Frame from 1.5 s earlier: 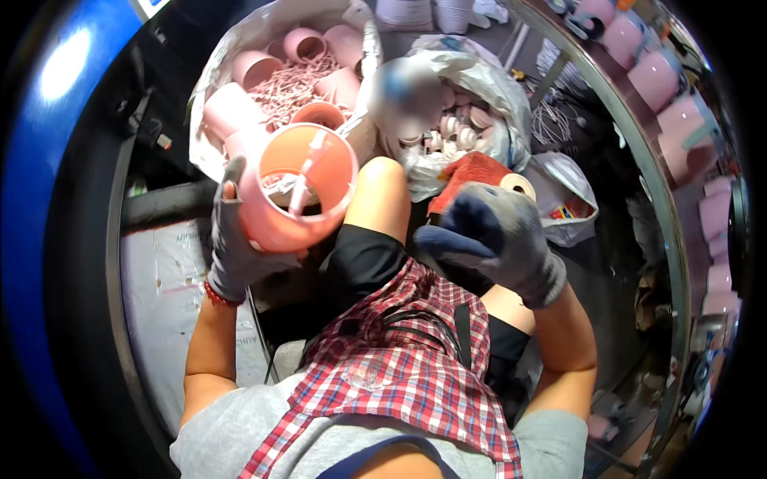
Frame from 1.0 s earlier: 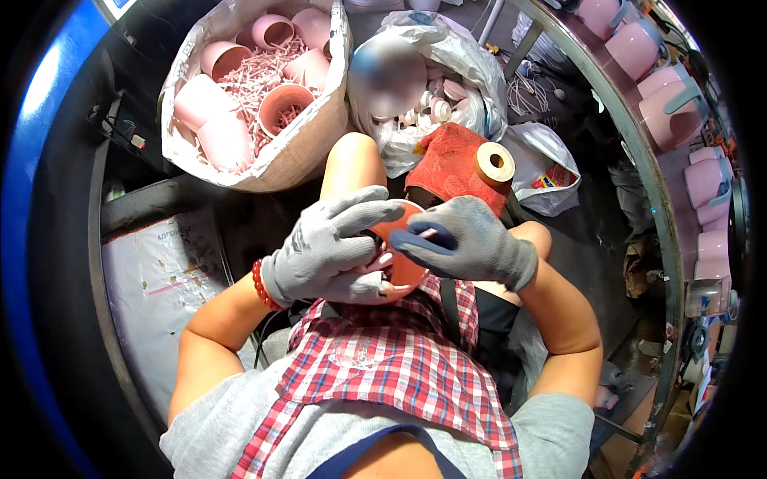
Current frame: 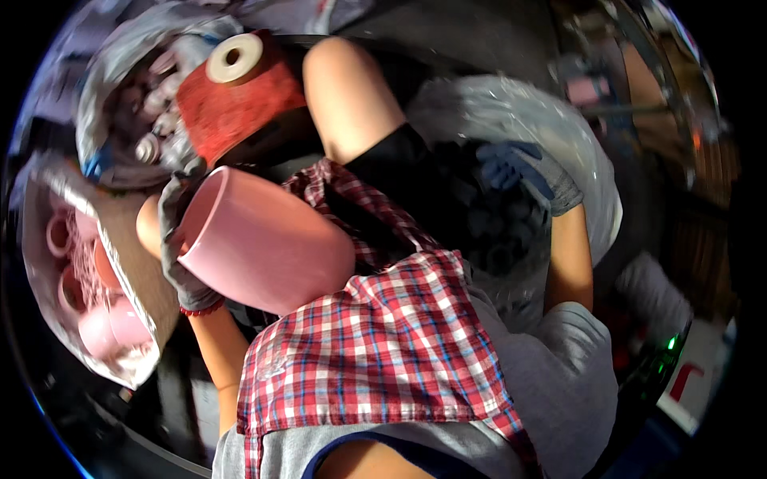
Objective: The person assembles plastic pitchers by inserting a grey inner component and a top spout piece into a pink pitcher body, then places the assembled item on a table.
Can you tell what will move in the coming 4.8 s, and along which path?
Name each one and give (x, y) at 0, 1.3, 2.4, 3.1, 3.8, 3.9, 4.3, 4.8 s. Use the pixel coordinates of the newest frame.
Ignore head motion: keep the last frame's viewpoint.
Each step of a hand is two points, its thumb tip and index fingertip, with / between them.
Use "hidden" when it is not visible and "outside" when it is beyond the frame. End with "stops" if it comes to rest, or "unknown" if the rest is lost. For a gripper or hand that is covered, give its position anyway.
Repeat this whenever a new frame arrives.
pink pitcher body: (264, 243) (247, 225) (254, 270) (265, 268) (265, 267) (266, 268) (257, 266) (147, 209)
grey spout top with handle: hidden (502, 177) (209, 223) (205, 232) (216, 210) (218, 210) (199, 206) (97, 178)
left hand: (166, 236)/(178, 181) (196, 272)/(191, 172) (235, 300)/(214, 149) (248, 307)/(216, 173) (224, 246)/(192, 162) (224, 246)/(195, 160) (230, 232)/(202, 156) (117, 207)/(75, 174)
right hand: (506, 149)/(484, 157) (517, 168)/(516, 149) (246, 260)/(161, 172) (211, 254)/(162, 193) (205, 230)/(179, 178) (211, 227)/(187, 176) (208, 205)/(188, 201) (226, 90)/(205, 42)

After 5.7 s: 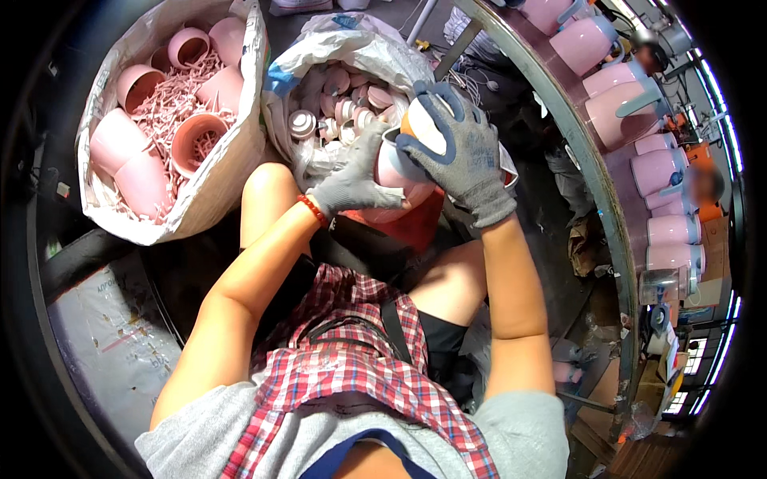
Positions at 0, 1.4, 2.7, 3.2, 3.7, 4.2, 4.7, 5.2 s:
pink pitcher body: (393, 192) (623, 136) hidden hidden hidden hidden hidden hidden
grey spout top with handle: (405, 152) (683, 131) hidden hidden hidden hidden hidden hidden
cream ring-shaped tool: (425, 122) (420, 197) stops
pink pitcher body: hidden hidden (58, 345) (109, 297) (120, 278) (84, 302) (256, 432) (268, 387)
pink plastic sprue: hidden hidden hidden (113, 288) (105, 282) (92, 274) (291, 367) hidden
left hand: (409, 197)/(395, 119) (360, 179)/(382, 168) (182, 175)/(188, 154) (126, 310)/(118, 314) (125, 268)/(109, 272) (75, 276)/(75, 253) (280, 311)/(299, 295) (280, 288)/(298, 264)
right hand: (400, 146)/(425, 88) (681, 186)/(672, 173) (461, 181)/(463, 164) (463, 176)/(459, 167) (485, 180)/(479, 174) (438, 187)/(428, 176) (281, 371)/(321, 341) (615, 113)/(599, 105)

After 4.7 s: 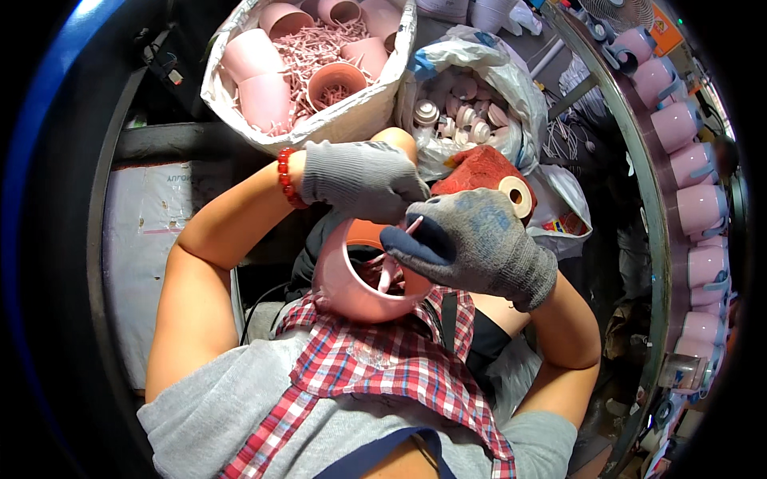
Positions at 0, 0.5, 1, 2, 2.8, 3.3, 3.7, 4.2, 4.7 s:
pink pitcher body: (372, 269) (399, 236) (484, 271) (438, 236) (484, 259) (455, 275) (448, 284) (446, 290) (443, 293)
grey spout top with handle: hidden hidden hidden hidden (548, 347) (512, 252) (502, 258) (501, 264) (495, 266)
left hand: (397, 214)/(413, 211) (398, 201)/(417, 191) (361, 232)/(408, 176) (344, 124)/(370, 137) (374, 216)/(409, 200) (401, 280)/(470, 221) (409, 270)/(469, 236) (411, 271)/(467, 242) (413, 270)/(473, 252)
right hand: (393, 248)/(429, 244) (664, 131)/(657, 128) (574, 339)/(567, 320) (448, 404)/(449, 411) (532, 374)/(542, 374) (559, 289)/(559, 241) (550, 291)/(542, 243) (552, 293)/(536, 249) (543, 293)/(538, 247)

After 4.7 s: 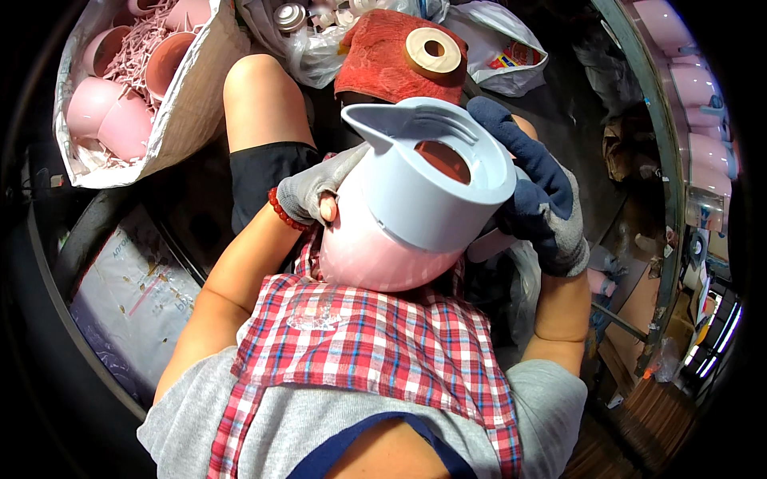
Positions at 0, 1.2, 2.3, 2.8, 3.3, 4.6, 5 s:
cream ring-shaped tool: (433, 50) (433, 50) (431, 43) (508, 24) outside hidden (445, 43)
pink pitcher body: (381, 237) (373, 242) (372, 165) (427, 14) (423, 30) (468, 75) hidden
grey spout top with handle: (434, 171) (426, 161) (341, 72) outside (437, 4) outside hidden
left hand: (328, 230)/(407, 148) (310, 206)/(406, 75) (319, 111)/(314, 17) (441, 13)/outside (432, 59)/outside (372, 42)/outside (382, 46)/(397, 49)
right hand: (520, 192)/(488, 114) (509, 181)/(478, 103) (421, 56)/(445, 13) (486, 31)/(509, 12) outside (554, 41)/(536, 22) unknown

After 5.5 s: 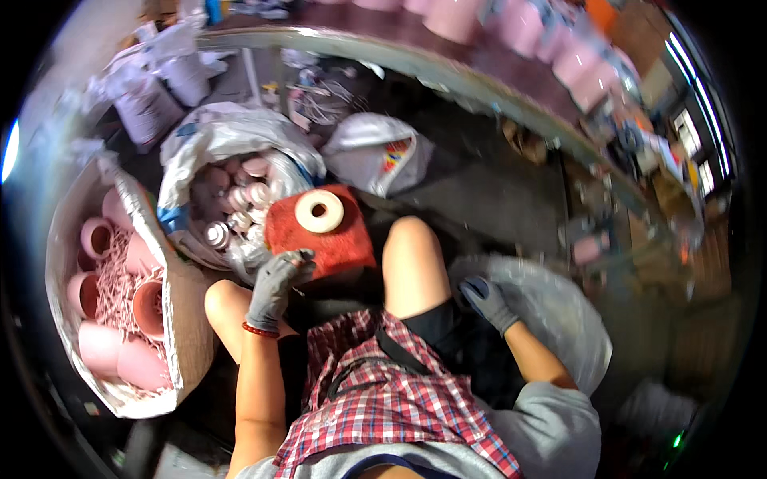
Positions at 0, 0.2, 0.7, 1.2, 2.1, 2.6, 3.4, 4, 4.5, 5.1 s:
clear plastic bag of grey parts: (527, 329) (527, 329) (513, 343) (523, 281) (506, 325) (511, 335) (521, 317) stops
pink pitcher body: hidden hidden hidden hidden hidden hidden hidden outside outside (130, 459)
left hand: (294, 259)/(304, 258) (283, 269)/(292, 265) (292, 270)/(302, 272) (295, 282)/(301, 277) (300, 296)/(303, 295) (283, 304)/(286, 301) (301, 294)/(305, 294) (171, 398)/(170, 386) (207, 473)/outside (166, 469)/(148, 460)
right hand: (462, 291)/(464, 279) (469, 414)/(478, 396) (459, 429)/(476, 412) (504, 370)/(512, 359) (469, 367)/(477, 359) (580, 265)/(578, 268) (494, 280)/(502, 265) (300, 434)/(278, 433) (272, 364)/(257, 358) (271, 308)/(269, 310)

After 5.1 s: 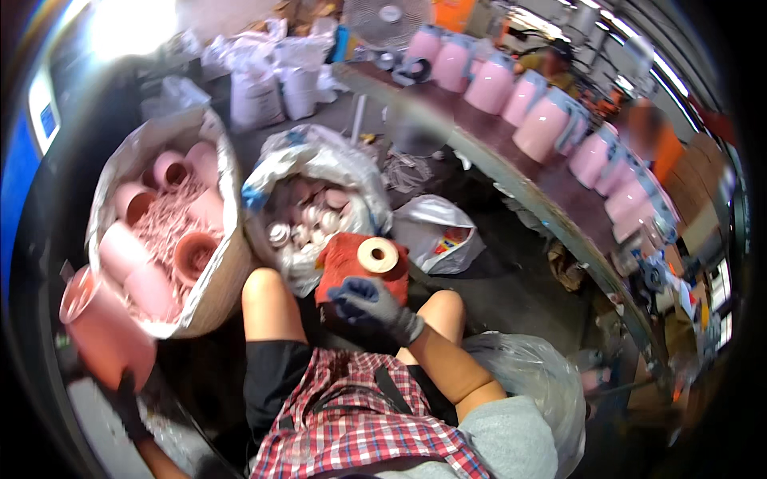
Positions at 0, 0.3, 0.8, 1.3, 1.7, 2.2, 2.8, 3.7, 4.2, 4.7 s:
pink pitcher body: (108, 332) (243, 354) (318, 344) (310, 367) (254, 376) (204, 355) (418, 321) (419, 342) (390, 346) (352, 335)
pink plastic sprue: hidden (306, 258) (353, 320) (354, 355) (295, 344) hidden hidden hidden hidden hidden
grey spout top with handle: hidden hidden hidden hidden hidden hidden hidden hidden (496, 398) (458, 286)
left hand: (122, 372)/(107, 355) (261, 320)/(211, 265) (317, 382)/(284, 326) (317, 397)/(288, 380) (267, 379)/(249, 370) (180, 335)/(194, 348) (267, 320)/(269, 292) (240, 325)/(276, 306) (244, 337)/(277, 323) (321, 387)/(331, 292)
right hand: (338, 295)/(333, 297) (346, 314)/(361, 311) (346, 324)/(373, 312) (392, 350)/(396, 335) (317, 332)/(326, 312) (432, 163)/(427, 157) (483, 274)/(465, 269) (473, 392)/(475, 384) (495, 401)/(509, 394) (497, 305)/(491, 289)

